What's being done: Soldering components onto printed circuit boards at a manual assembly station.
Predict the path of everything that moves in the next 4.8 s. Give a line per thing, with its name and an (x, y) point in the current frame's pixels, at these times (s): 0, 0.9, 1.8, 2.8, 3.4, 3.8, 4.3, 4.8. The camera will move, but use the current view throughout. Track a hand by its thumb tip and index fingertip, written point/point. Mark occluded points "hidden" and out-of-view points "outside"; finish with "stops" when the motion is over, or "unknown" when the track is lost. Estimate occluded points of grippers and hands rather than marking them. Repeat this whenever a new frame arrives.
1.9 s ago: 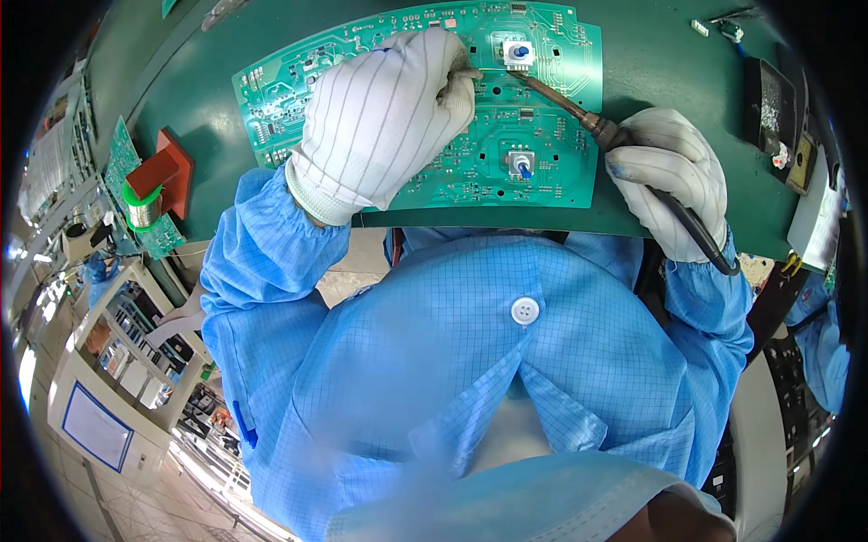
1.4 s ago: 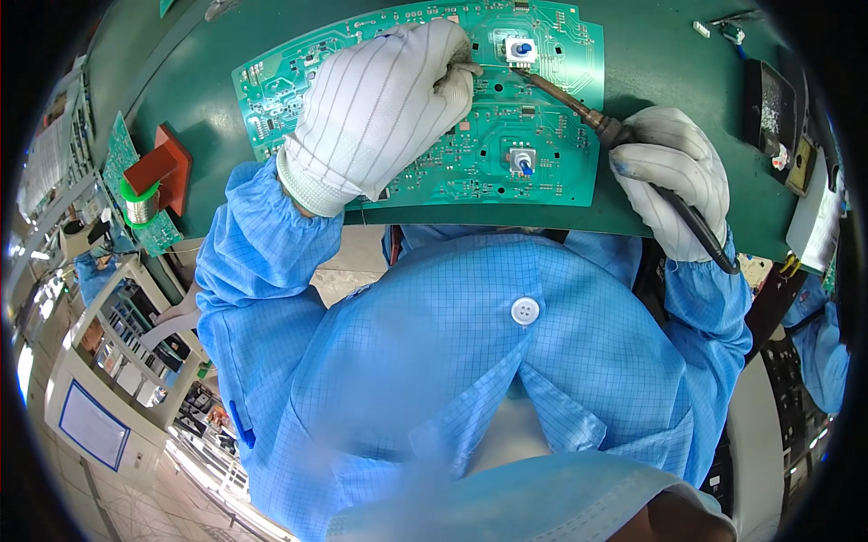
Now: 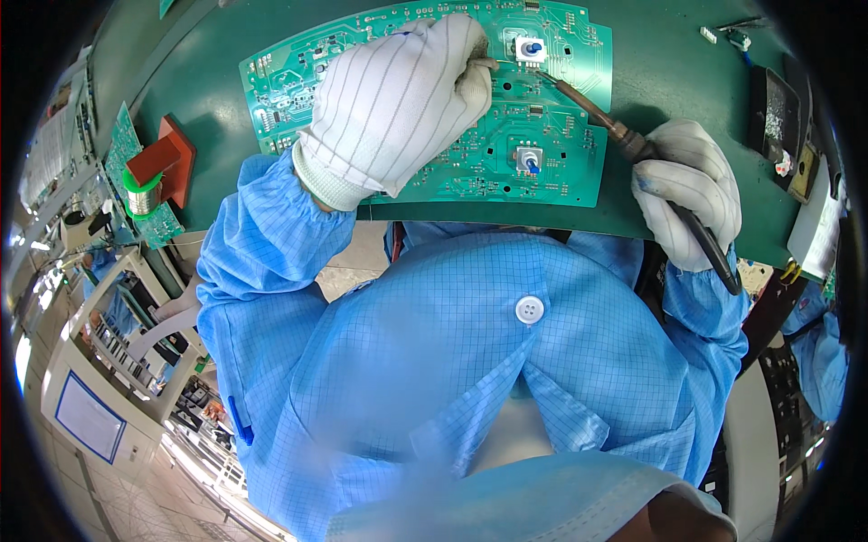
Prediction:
soldering iron with black handle: (647, 159) (701, 101) (657, 204) (621, 198) (621, 199) (620, 199) (633, 200) (626, 229)
thin solder wire: (505, 62) (519, 131) (528, 71) (563, 67) (447, 133) (386, 178) (383, 150) hidden
left hand: (466, 67)/(462, 47) (481, 136)/(487, 120) (474, 62)/(484, 54) (537, 66)/(532, 39) (563, 61)/(563, 44) (532, 67)/(478, 41) (544, 78)/(463, 52) (526, 49)/(520, 31)
right hand: (627, 184)/(639, 166) (692, 121)/(683, 90) (627, 187)/(669, 175) (591, 180)/(614, 180) (589, 178)/(613, 176) (591, 180)/(612, 179) (601, 180)/(627, 176) (600, 182)/(618, 188)

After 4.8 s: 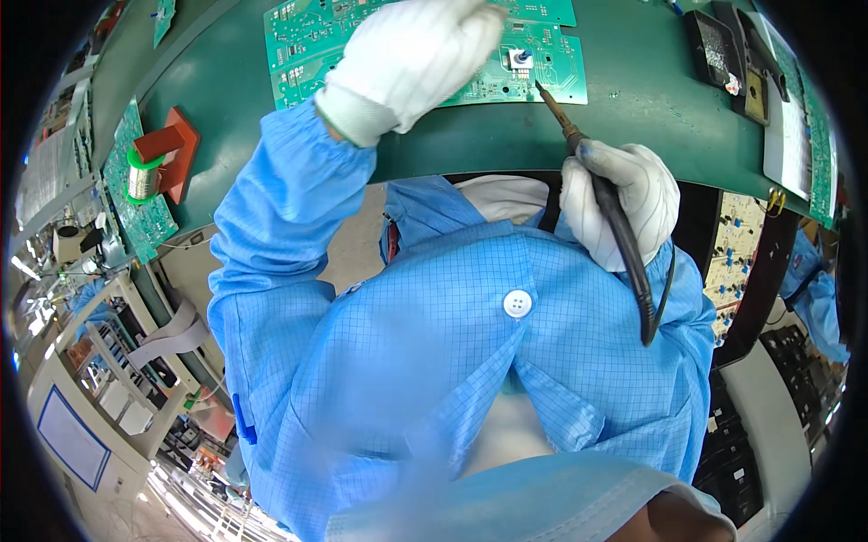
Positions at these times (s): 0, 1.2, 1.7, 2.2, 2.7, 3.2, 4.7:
soldering iron with black handle: (604, 190) (544, 164) (535, 172) (519, 177) (623, 177) (634, 144) (611, 150)
thin solder wire: hidden (500, 54) (503, 51) (492, 62) (481, 73) (470, 85) (463, 95)
left hand: (489, 42)/(483, 29) (481, 60)/(465, 48) (481, 52)/(465, 49) (552, 49)/(456, 41) (522, 56)/(459, 31) (448, 89)/(440, 85) (424, 95)/(430, 82)
right hand: (571, 153)/(587, 147) (524, 146)/(528, 105) (517, 138)/(520, 117) (507, 146)/(516, 134) (587, 143)/(595, 134) (603, 133)/(620, 123) (596, 179)/(597, 158)

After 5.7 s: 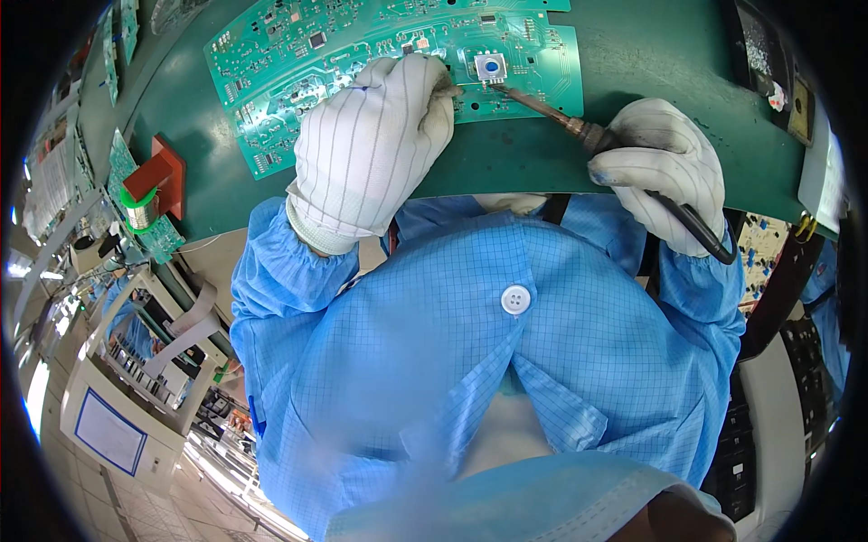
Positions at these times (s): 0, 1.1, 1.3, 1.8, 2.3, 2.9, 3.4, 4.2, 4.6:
soldering iron with black handle: (620, 152) (606, 157) (601, 156) (587, 155) (572, 151) (791, 179) (732, 108) (707, 93) (708, 84)
thin solder wire: (468, 91) (471, 83) (471, 83) (470, 81) (469, 81) (534, 76) (314, 186) (317, 155) (311, 156)
left hand: (444, 94)/(428, 81) (434, 88)/(432, 75) (434, 89)/(434, 74) (440, 89)/(436, 74) (439, 89)/(436, 76) (492, 71)/(496, 60) (304, 49)/(304, 30) (245, 21)/(247, 15) (241, 18)/(253, 27)
right hand: (611, 185)/(603, 162) (598, 187)/(591, 158) (598, 187)/(587, 156) (595, 179)/(581, 158) (591, 181)/(580, 157) (762, 149)/(779, 145) (714, 100)/(735, 85) (696, 92)/(702, 74) (704, 90)/(709, 73)

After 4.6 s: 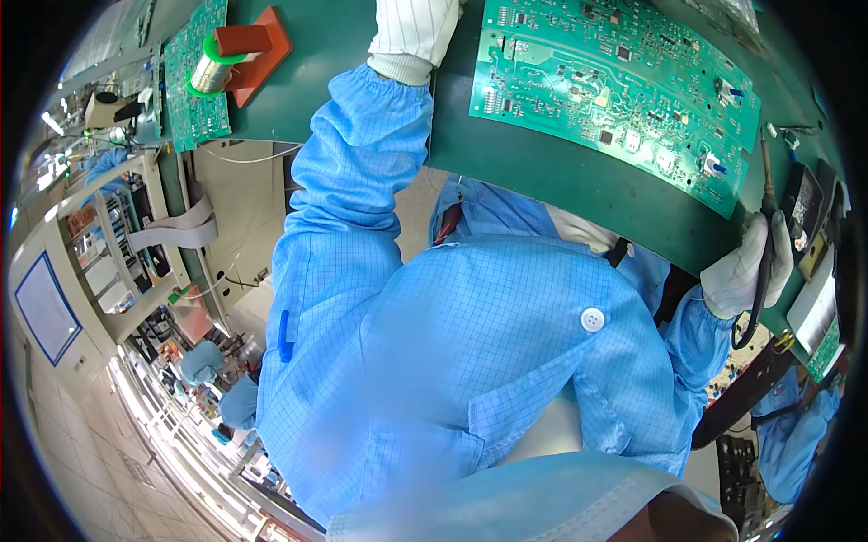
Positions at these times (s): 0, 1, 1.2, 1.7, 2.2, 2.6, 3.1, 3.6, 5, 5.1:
soldering iron with black handle: (769, 224) (778, 231) (774, 224) (799, 268) (837, 256) (837, 237) stops
green circuit board panel: (624, 81) (612, 123) (612, 122) (613, 123) (656, 116) (654, 131) (628, 149) (631, 168) (701, 192) (718, 197)
thin solder wire: (431, 115) (444, 91) (443, 87) (441, 63) (449, 67) (464, 51) (480, 34) (495, 20) hidden hidden
left hand: outside (486, 16)/outside (483, 11)/outside (462, 8)/outside outside (464, 23)/(401, 19) (482, 95)/(434, 84) (499, 55)/(488, 28) (518, 85)/(495, 33) (468, 73)/(437, 10)
right hand: (758, 223)/(766, 212) (763, 227)/(774, 218) (760, 224)/(774, 216) (802, 277)/(810, 261) (835, 292)/(841, 281) (759, 231)/(762, 212) (740, 217)/(754, 199) (728, 218)/(747, 208) (784, 283)/(803, 263) (803, 337)/(827, 322)

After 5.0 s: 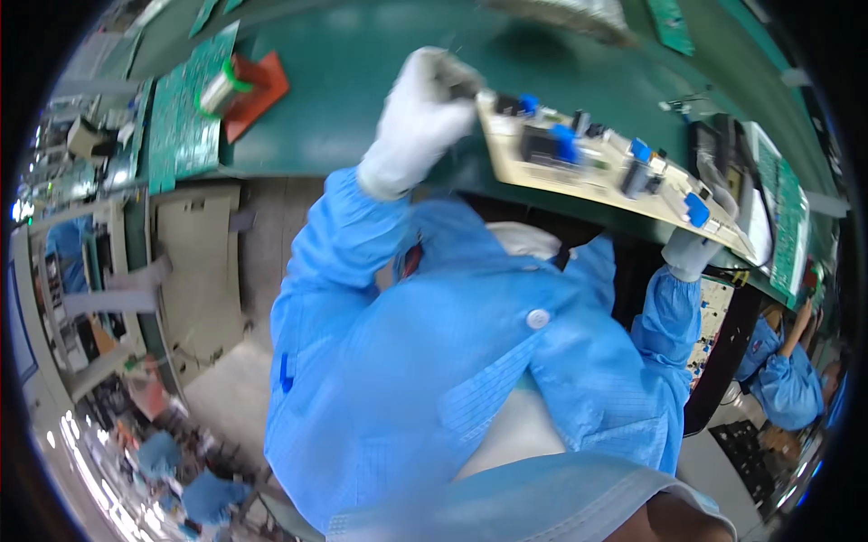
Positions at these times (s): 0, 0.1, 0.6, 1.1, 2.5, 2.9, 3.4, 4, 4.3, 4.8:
green circuit board panel: (617, 169) (629, 159) (714, 163) (753, 59) (717, 37) (717, 37) (717, 37) hidden hidden hidden
green circuit board panel: hidden hidden hidden outside (169, 101) (97, 109) (419, 127) (543, 119) stops
thin solder wire: hidden hidden (779, 78) (340, 70) hidden hidden hidden hidden hidden hidden
rotary encoder with blue shaft: hidden hidden hidden hidden hidden hidden hidden hidden (659, 147) (617, 138)
rotary encoder with blue shaft: hidden hidden hidden hidden hidden hidden hidden hidden (631, 144) (588, 142)
left hand: (475, 97)/(459, 66) (450, 81)/(432, 46) (659, 45)/(645, 28) outside (135, 166)/(125, 160) (59, 213)/(45, 209) (278, 111)/(287, 93) (426, 34)/(432, 54) (609, 164)/(577, 108) (595, 156)/(582, 126)
right hand: (705, 199)/(715, 181) (735, 214)/(751, 197) (732, 105)/(760, 106) unknown

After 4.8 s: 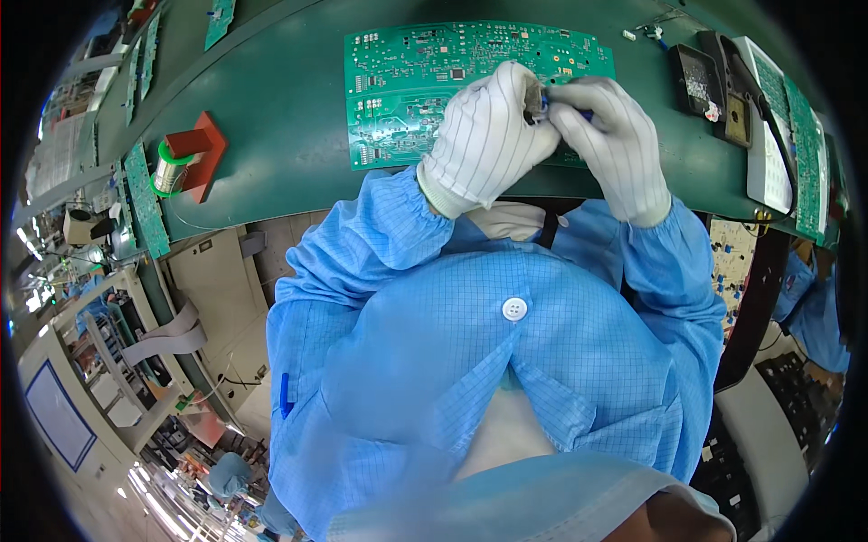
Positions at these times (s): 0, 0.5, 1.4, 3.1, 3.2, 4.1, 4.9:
soldering iron with black handle: (750, 84) (750, 84) (750, 84) hidden (782, 147) (651, 153) (627, 144)
thin solder wire: hidden (540, 67) (550, 64) hidden hidden (411, 170) (409, 173)
rotary encoder with blue shaft: (556, 103) (555, 85) (563, 61) (553, 64) stops
rotary encoder with blue shaft: (534, 108) (527, 99) (529, 93) (564, 136) stops
left hand: (553, 120)/(525, 90) (544, 114)/(517, 81) (535, 88)/(526, 71) (470, 96)/(478, 109) (468, 88)/(470, 87) (544, 18)/(529, 8) (549, 25)/(529, 16)
right hand: (562, 110)/(560, 94) (568, 90)/(557, 76) (565, 70)/(566, 54) unknown

